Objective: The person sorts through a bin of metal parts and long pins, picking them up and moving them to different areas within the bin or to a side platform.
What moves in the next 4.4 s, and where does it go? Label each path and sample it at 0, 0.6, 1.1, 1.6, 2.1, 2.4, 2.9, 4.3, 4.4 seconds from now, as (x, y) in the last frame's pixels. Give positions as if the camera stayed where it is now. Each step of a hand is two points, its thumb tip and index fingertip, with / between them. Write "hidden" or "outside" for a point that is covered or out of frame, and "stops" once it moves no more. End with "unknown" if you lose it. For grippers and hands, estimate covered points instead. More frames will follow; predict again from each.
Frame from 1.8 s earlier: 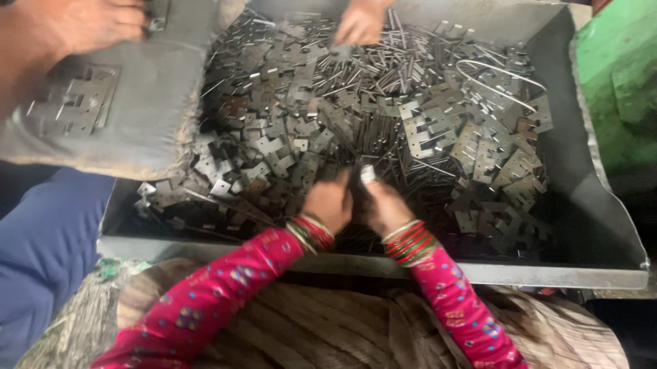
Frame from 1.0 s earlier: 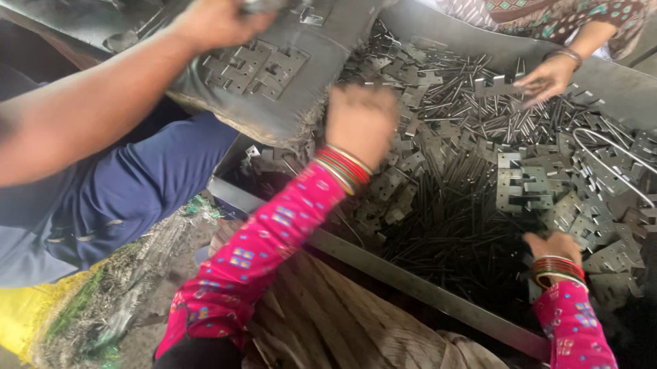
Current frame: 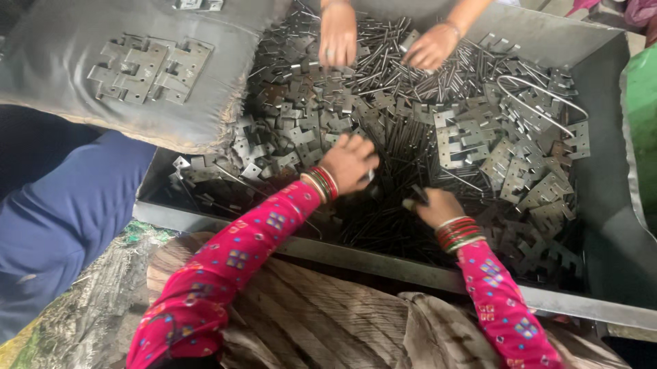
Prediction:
notched steel hinge leaf: (419, 196) (395, 199) (379, 200) (369, 204) (453, 201) (392, 196) hidden (190, 72) (190, 72)
notched steel hinge leaf: (366, 176) (361, 141) (359, 161) (356, 164) (365, 151) (381, 181) hidden (172, 71) (172, 71)
notched steel hinge leaf: hidden hidden hidden hidden hidden hidden hidden (553, 202) (495, 195)
left hand: (364, 178)/(369, 165) (363, 146)/(365, 125) (354, 162)/(358, 149) (352, 164)/(354, 152) (366, 151)/(368, 141) (383, 195)/(383, 171) (186, 53)/(173, 29) (354, 170)/(353, 164) (357, 180)/(357, 165)
right hand: (412, 201)/(421, 193) (391, 211)/(399, 198) (381, 216)/(385, 199) (383, 216)/(377, 204) (466, 172)/(453, 169) (409, 185)/(397, 183) (480, 210)/(498, 209) (559, 195)/(544, 181) (464, 211)/(462, 206)

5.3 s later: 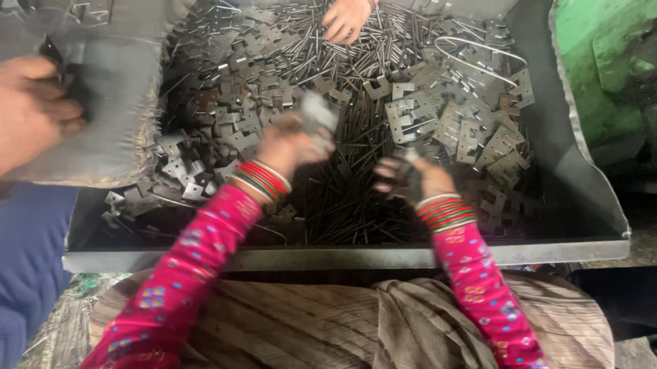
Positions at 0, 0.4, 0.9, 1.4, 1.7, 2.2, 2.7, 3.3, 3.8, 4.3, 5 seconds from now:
notched steel hinge leaf: (407, 179) (323, 135) (213, 118) (81, 97) stops
notched steel hinge leaf: (318, 118) (312, 138) (198, 120) (62, 99) stops
notched steel hinge leaf: hidden hidden hidden (508, 179) (413, 186) (326, 166) (415, 181) (354, 175) (336, 145) (167, 23) (55, 63)
notched steel hinge leaf: hidden hidden hidden hidden hidden hidden (267, 115) (342, 170) (326, 148) (154, 31) (34, 65)
notched steel hinge leaf: hidden hidden hidden hidden hidden hidden hidden hidden hidden (468, 169) (482, 141)
left hand: (311, 138)/(316, 120) (310, 147)/(313, 131) (91, 75)/(64, 58) (290, 158)/(290, 162) (289, 154)/(287, 148) (249, 140)/(240, 130) (284, 107)/(278, 107) (336, 177)/(336, 163) (319, 154)/(318, 136) (157, 69)/(156, 52) (260, 113)/(260, 118)
right hand: (413, 149)/(396, 153) (390, 190)/(397, 170) (431, 206)/(441, 192) (531, 159)/(519, 166) (407, 162)/(403, 163) (332, 181)/(328, 167) (420, 152)/(413, 150) (369, 179)/(360, 167) (425, 211)/(428, 194) (451, 172)/(459, 159) (494, 172)/(493, 152)

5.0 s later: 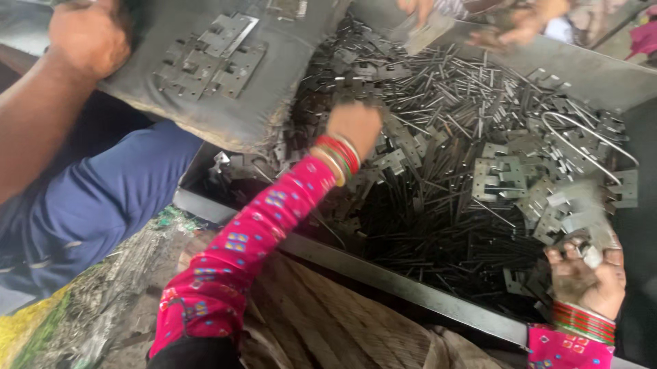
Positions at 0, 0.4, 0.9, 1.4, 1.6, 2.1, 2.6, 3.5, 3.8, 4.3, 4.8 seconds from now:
notched steel hinge leaf: (585, 223) (497, 224) (398, 202) (514, 215) (464, 223) (436, 174) (411, 107) (275, 40) stops
notched steel hinge leaf: hidden hidden (392, 135) (404, 127) (432, 183) (423, 173) (394, 107) (260, 35) stops
notched steel hinge leaf: hidden hidden hidden hidden hidden hidden hidden (591, 256) (503, 225) (433, 230) (471, 239)
left hand: (367, 125)/(365, 129) (366, 157)/(367, 147) (377, 124)/(379, 112) (388, 138)/(400, 117) (431, 193)/(435, 181) (411, 182)/(419, 165) (392, 123)/(398, 112) (389, 160)/(389, 161) (387, 161)/(388, 158) (400, 124)/(414, 168) (427, 182)/(424, 176)
right hand: (591, 260)/(595, 239) (487, 222)/(482, 211) (407, 214)/(407, 208) (529, 193)/(516, 191) (479, 205)/(462, 203) (500, 265)/(507, 255) (486, 234)/(494, 224) (597, 253)/(589, 233) (482, 224)/(482, 215) (424, 244)/(435, 237) (481, 217)/(464, 212)

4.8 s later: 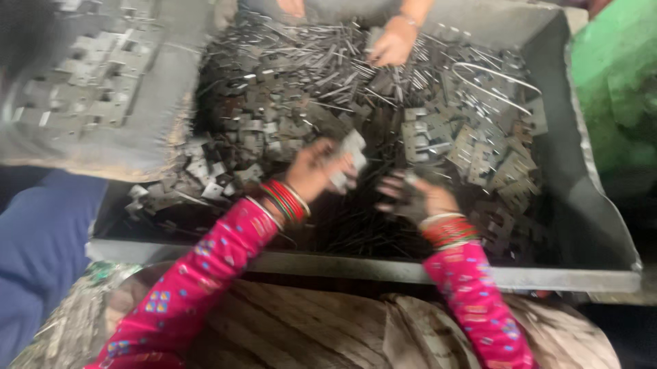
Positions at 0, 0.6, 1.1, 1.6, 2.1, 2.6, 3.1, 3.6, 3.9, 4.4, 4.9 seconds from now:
notched steel hinge leaf: (409, 200) (347, 153) (286, 118) (160, 106) (14, 91) stops
notched steel hinge leaf: (347, 161) (337, 157) (271, 123) (141, 110) outside stops
notched steel hinge leaf: hidden hidden (438, 205) (429, 201) (470, 189) (391, 183) (353, 193) (417, 188) (362, 183) (257, 140) (122, 85)
notched steel hinge leaf: hidden hidden hidden hidden hidden hidden (310, 153) (320, 111) (350, 180) (244, 140) (102, 87)
left hand: (347, 159)/(346, 154) (333, 167)/(332, 153) (296, 144)/(298, 119) outside (290, 137)/(288, 137) (302, 160)/(301, 162) (317, 140)/(310, 134) (320, 123)/(294, 92) (365, 194)/(355, 180) (172, 72)/(163, 55) (305, 133)/(300, 116)
right hand: (411, 177)/(396, 176) (465, 206)/(483, 204) (470, 191)/(457, 190) (462, 184)/(455, 182) (544, 178)/(509, 164) (385, 190)/(396, 178) (351, 209)/(354, 197) (423, 162)/(412, 160) (369, 172)/(362, 183) (434, 192)/(450, 186) (456, 162)/(461, 161)

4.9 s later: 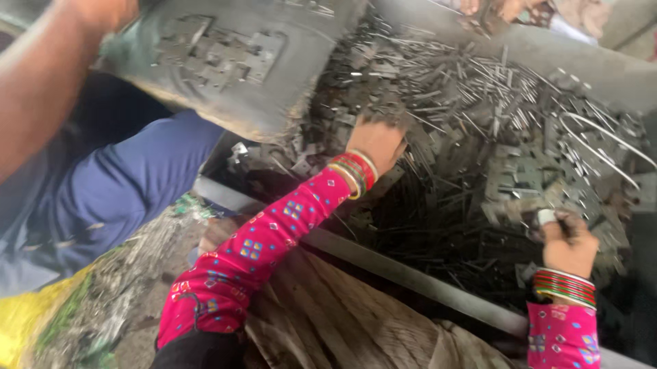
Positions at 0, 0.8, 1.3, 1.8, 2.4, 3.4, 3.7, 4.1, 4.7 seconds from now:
notched steel hinge leaf: (534, 213) (410, 211) (440, 195) (452, 213) hidden (269, 63) stops
notched steel hinge leaf: hidden hidden (423, 157) (440, 199) hidden (253, 58) stops
notched steel hinge leaf: hidden hidden hidden hidden hidden (457, 214) (417, 206) (491, 238) (365, 17)
notched steel hinge leaf: hidden hidden hidden hidden hidden hidden (425, 168) (426, 172) (357, 20)
left hand: (402, 145)/(402, 128) (392, 184)/(393, 177) (424, 162)/(419, 150) (447, 207)/(442, 189) (265, 48)/(264, 37) (387, 179)/(397, 152) (433, 166)/(427, 154) (433, 159)/(430, 156) (350, 60)/(356, 41)
right hand: (540, 222)/(546, 223) (409, 215)/(422, 213) (426, 204)/(444, 201) (456, 205)/(442, 199) (515, 268)/(531, 261) (444, 222)/(446, 212) (416, 237)/(422, 227) (506, 215)/(495, 208) (502, 266)/(505, 243)

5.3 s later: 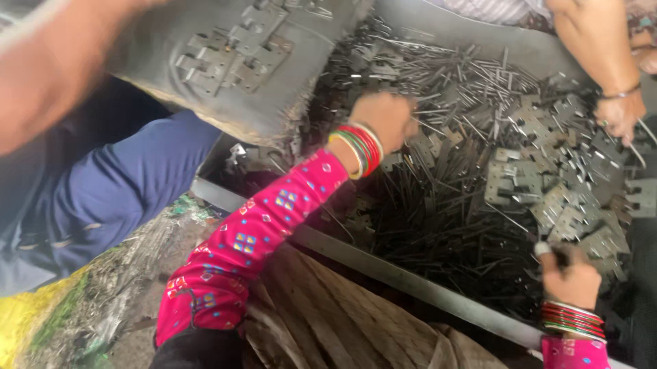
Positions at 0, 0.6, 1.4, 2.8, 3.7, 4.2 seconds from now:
notched steel hinge leaf: (563, 256) (526, 252) (518, 248) hidden hidden hidden
notched steel hinge leaf: hidden (381, 146) (405, 134) hidden hidden hidden
notched steel hinge leaf: hidden hidden hidden (576, 264) (389, 204) (469, 242)
rusty steel hinge leaf: hidden hidden hidden hidden (410, 152) (441, 191)
left hand: (407, 125)/(401, 118) (375, 174)/(378, 171) (414, 129)/(412, 122) (395, 184)/(394, 183) (401, 161)/(401, 150) (456, 205)/(450, 192)
right hand: (533, 254)/(546, 255) (574, 226)/(522, 225) (533, 230)/(519, 224) (619, 257)/(581, 255) (394, 216)/(398, 211) (485, 227)/(473, 223)

